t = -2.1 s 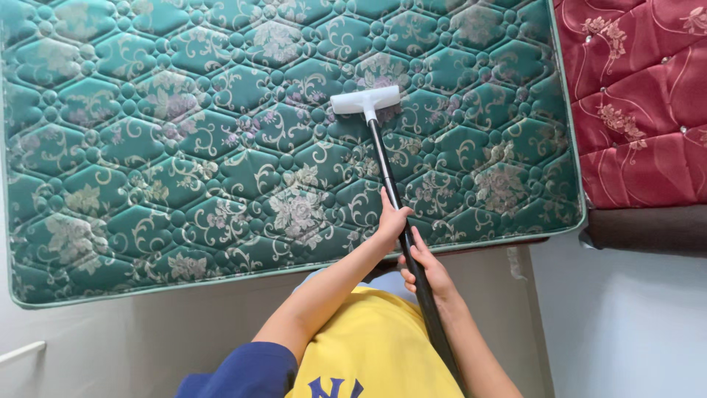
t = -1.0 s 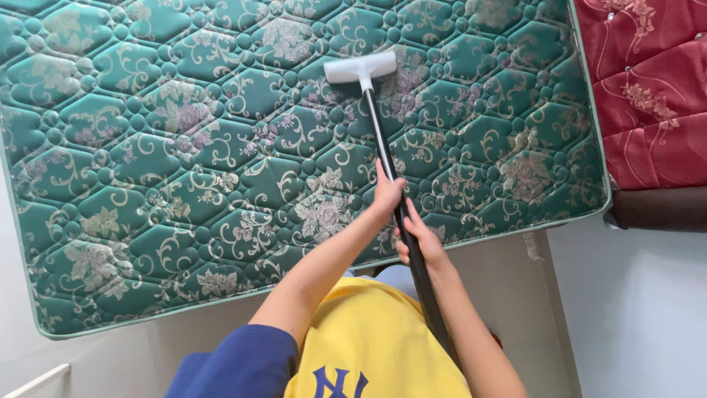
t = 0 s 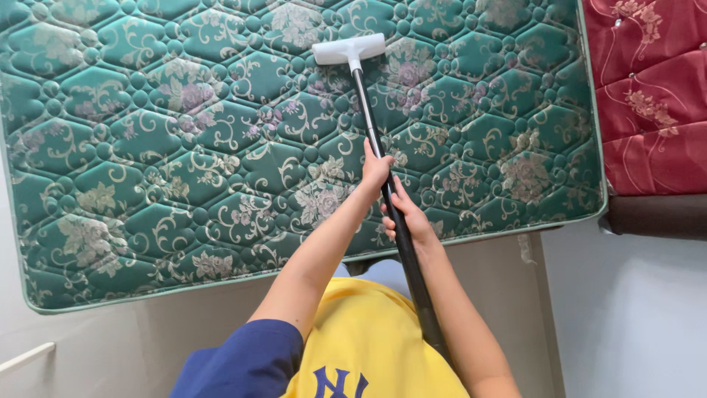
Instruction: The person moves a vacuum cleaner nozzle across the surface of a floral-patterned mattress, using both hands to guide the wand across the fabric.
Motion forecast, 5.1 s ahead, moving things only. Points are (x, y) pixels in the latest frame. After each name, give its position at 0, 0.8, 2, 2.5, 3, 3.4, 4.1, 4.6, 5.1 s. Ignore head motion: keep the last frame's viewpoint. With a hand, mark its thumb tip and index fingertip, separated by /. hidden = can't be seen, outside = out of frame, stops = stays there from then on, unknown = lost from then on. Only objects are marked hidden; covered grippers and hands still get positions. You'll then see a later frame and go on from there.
black vacuum wand with white nozzle: (376, 142) (375, 151) (356, 176) (342, 140) (339, 178) (331, 142) (335, 132) (344, 164) (330, 137)
left hand: (392, 161)/(367, 137) (393, 167)/(364, 146) (377, 199)/(349, 175) (361, 157)/(336, 133) (361, 203)/(333, 177) (351, 158)/(325, 138) (355, 150)/(328, 129) (369, 191)/(338, 167) (352, 155)/(323, 134)
right hand: (396, 196)/(396, 178) (401, 200)/(399, 182) (383, 238)/(382, 218) (358, 193)/(362, 174) (361, 244)/(361, 222) (350, 196)/(353, 178) (355, 185)/(357, 167) (370, 228)/(370, 208) (354, 193)/(354, 174)

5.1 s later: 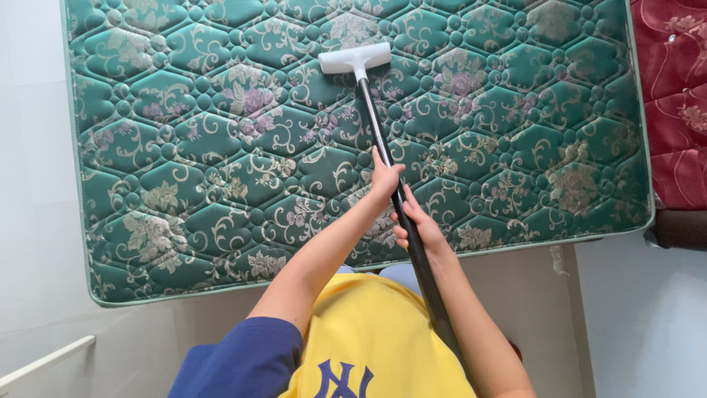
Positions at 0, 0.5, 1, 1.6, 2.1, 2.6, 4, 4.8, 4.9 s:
black vacuum wand with white nozzle: (383, 149) (392, 169) (395, 178) (391, 152) (409, 201) (405, 195) (403, 183) (411, 182) (414, 175)
left hand: (402, 167)/(373, 146) (412, 194)/(383, 170) (416, 205)/(386, 181) (407, 166)/(381, 146) (425, 223)/(399, 197) (422, 215)/(396, 191) (420, 201)/(394, 178) (425, 201)/(401, 176) (427, 192)/(403, 166)
right hand: (409, 204)/(407, 186) (419, 231)/(416, 211) (424, 244)/(420, 224) (418, 215)/(416, 197) (444, 271)/(439, 247) (438, 260)/(432, 236) (430, 240)/(427, 221) (436, 238)/(434, 220) (436, 230)/(434, 213)

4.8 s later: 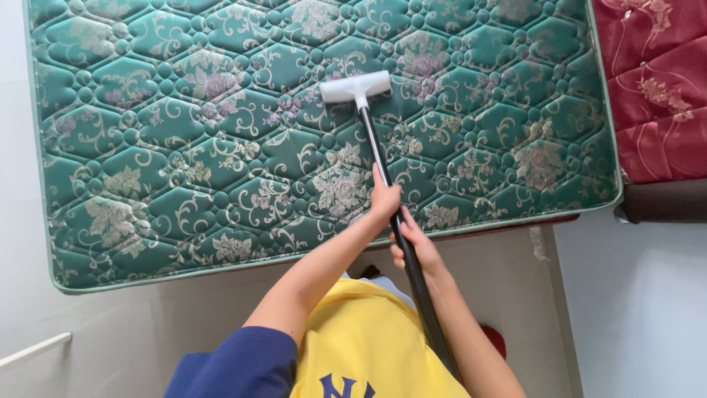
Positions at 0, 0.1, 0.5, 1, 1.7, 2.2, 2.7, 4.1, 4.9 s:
black vacuum wand with white nozzle: (381, 168) (384, 161) (391, 200) (379, 172) (383, 168) (386, 188) (388, 186) (397, 152) (406, 177)
left hand: (396, 188)/(373, 163) (398, 178)/(374, 153) (405, 223)/(382, 196) (390, 194)/(370, 167) (399, 189)/(375, 164) (399, 211)/(376, 185) (402, 209)/(380, 183) (408, 174)/(390, 151) (422, 192)/(398, 171)
right hand: (405, 223)/(404, 206) (405, 215)/(404, 198) (412, 263)/(410, 242) (402, 235)/(397, 217) (407, 228)/(404, 210) (408, 251)/(406, 232) (411, 254)/(406, 234) (419, 217)/(416, 199) (435, 235)/(430, 211)

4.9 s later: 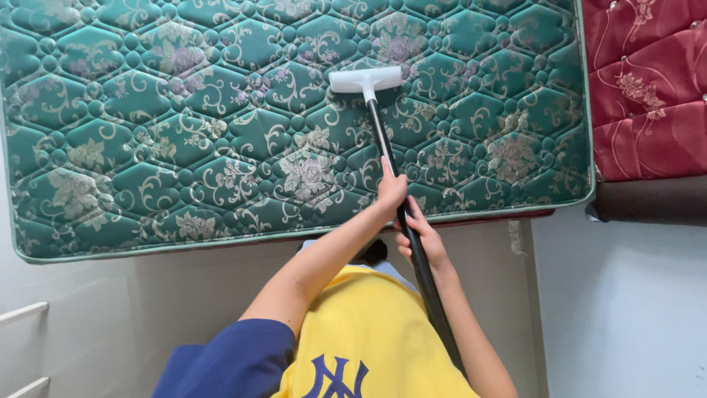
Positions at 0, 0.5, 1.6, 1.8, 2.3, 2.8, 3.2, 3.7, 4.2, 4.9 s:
black vacuum wand with white nozzle: (388, 160) (399, 162) (397, 143) (409, 172) (403, 140) (416, 178) (409, 138) (419, 168) (412, 153) (413, 146)
left hand: (404, 176)/(382, 154) (410, 174)/(390, 156) (409, 151)/(392, 138) (421, 186)/(403, 170) (414, 150)/(396, 135) (429, 192)/(410, 175) (422, 150)/(403, 135) (431, 185)/(412, 168) (424, 172)/(407, 154) (425, 162)/(407, 144)
right hand: (411, 219)/(409, 196) (422, 218)/(419, 198) (422, 198)/(420, 181) (434, 235)/(432, 215) (423, 194)/(423, 176) (441, 240)/(438, 221) (431, 195)/(430, 177) (440, 232)/(438, 214) (431, 218)/(430, 199) (429, 208)/(429, 189)

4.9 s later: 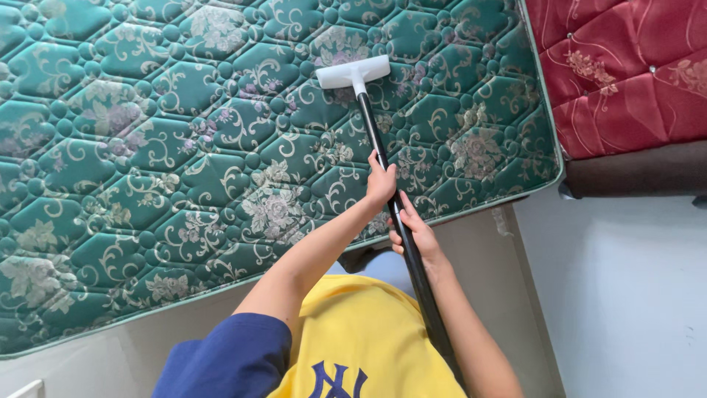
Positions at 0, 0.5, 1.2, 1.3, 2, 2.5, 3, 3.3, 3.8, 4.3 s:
black vacuum wand with white nozzle: (379, 153) (404, 186) (418, 181) (420, 184) (419, 172) (409, 144) (423, 178) (410, 157) (421, 170) (416, 148)
left hand: (393, 166)/(373, 151) (418, 203)/(399, 186) (432, 197)/(410, 181) (433, 199)/(412, 183) (433, 188)/(411, 173) (423, 157)/(402, 143) (437, 193)/(413, 179) (423, 168)/(401, 154) (436, 184)/(413, 168) (430, 159)/(409, 144)
right hand: (404, 212)/(402, 193) (433, 253)/(429, 231) (451, 245)/(447, 223) (455, 248)/(449, 227) (453, 234)/(447, 215) (442, 199)/(437, 181) (461, 241)/(455, 221) (446, 211)/(438, 195) (460, 231)/(452, 211) (446, 204)/(441, 186)

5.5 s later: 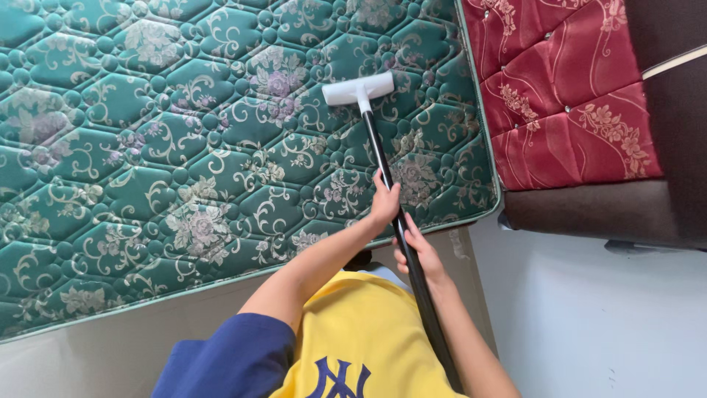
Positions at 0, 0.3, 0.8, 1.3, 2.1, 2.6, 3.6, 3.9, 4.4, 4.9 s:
black vacuum wand with white nozzle: (384, 170) (393, 195) (387, 165) (398, 192) (420, 190) (412, 151) (431, 159) (455, 187) (442, 150) (459, 185)
left hand: (398, 184)/(379, 169) (407, 213)/(386, 196) (402, 177)/(383, 161) (411, 209)/(391, 192) (433, 207)/(411, 190) (424, 163)/(402, 149) (444, 177)/(422, 161) (468, 208)/(444, 191) (454, 166)/(431, 148) (470, 204)/(448, 184)
right hand: (410, 232)/(407, 214) (419, 261)/(417, 241) (411, 224)/(410, 207) (422, 258)/(420, 239) (452, 256)/(446, 236) (440, 208)/(435, 192) (468, 223)/(458, 206) (497, 258)/(485, 239) (476, 209)/(465, 194) (492, 252)/(482, 234)

